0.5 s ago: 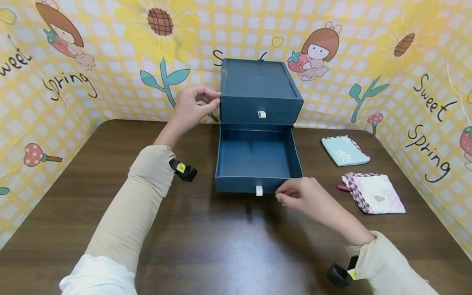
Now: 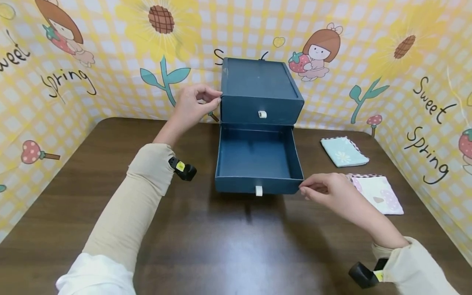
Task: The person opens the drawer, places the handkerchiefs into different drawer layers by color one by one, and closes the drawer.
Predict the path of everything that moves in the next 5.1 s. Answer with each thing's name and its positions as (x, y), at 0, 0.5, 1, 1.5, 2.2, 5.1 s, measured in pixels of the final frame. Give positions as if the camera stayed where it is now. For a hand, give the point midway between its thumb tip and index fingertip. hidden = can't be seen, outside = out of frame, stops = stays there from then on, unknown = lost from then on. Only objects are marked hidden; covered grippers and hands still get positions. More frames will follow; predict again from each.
right hand: (291, 190) (312, 180) (322, 165) (328, 165) (352, 167) unknown

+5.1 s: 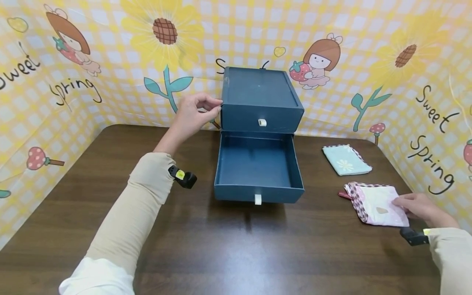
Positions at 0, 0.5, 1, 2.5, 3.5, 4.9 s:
pink and white handkerchief with checkered trim: hidden hidden (378, 196) (350, 158) (309, 139) (251, 151)

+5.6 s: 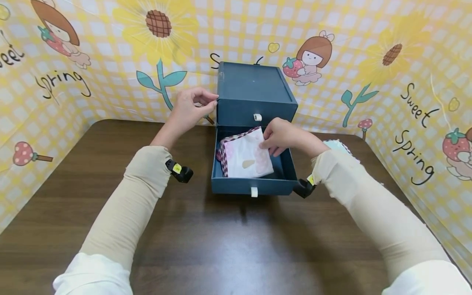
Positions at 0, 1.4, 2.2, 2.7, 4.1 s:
right hand: (253, 146) (260, 147) (261, 151) (250, 180) (247, 203)

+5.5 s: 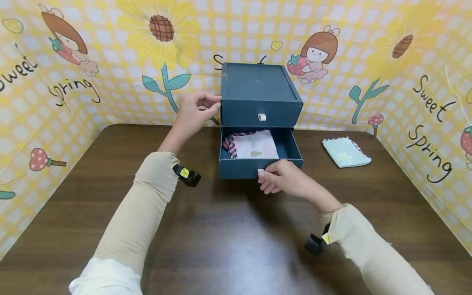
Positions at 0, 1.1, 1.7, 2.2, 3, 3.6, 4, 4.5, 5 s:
dark blue drawer with white pull tab: (260, 160) (256, 145) (254, 137) stops
right hand: (251, 180) (248, 152) (246, 144) (249, 146) (251, 160) (246, 162) (245, 163) (246, 164) (247, 167)

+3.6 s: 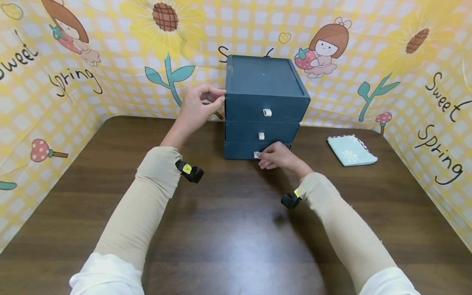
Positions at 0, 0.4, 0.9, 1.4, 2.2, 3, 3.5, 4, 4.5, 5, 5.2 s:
dark blue drawer with white pull tab: (255, 151) (255, 151) (256, 153) (257, 155) (259, 161) (260, 165) (261, 169) (260, 172) (259, 175) stops
right hand: (250, 158) (248, 159) (249, 160) (250, 163) (252, 175) (253, 184) (255, 191) (253, 201) (251, 207) (254, 207) (260, 206)

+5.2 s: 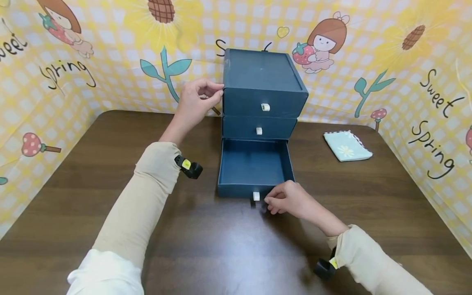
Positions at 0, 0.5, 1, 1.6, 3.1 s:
right hand: (257, 201) (275, 194) (291, 185) (303, 175) (323, 143)

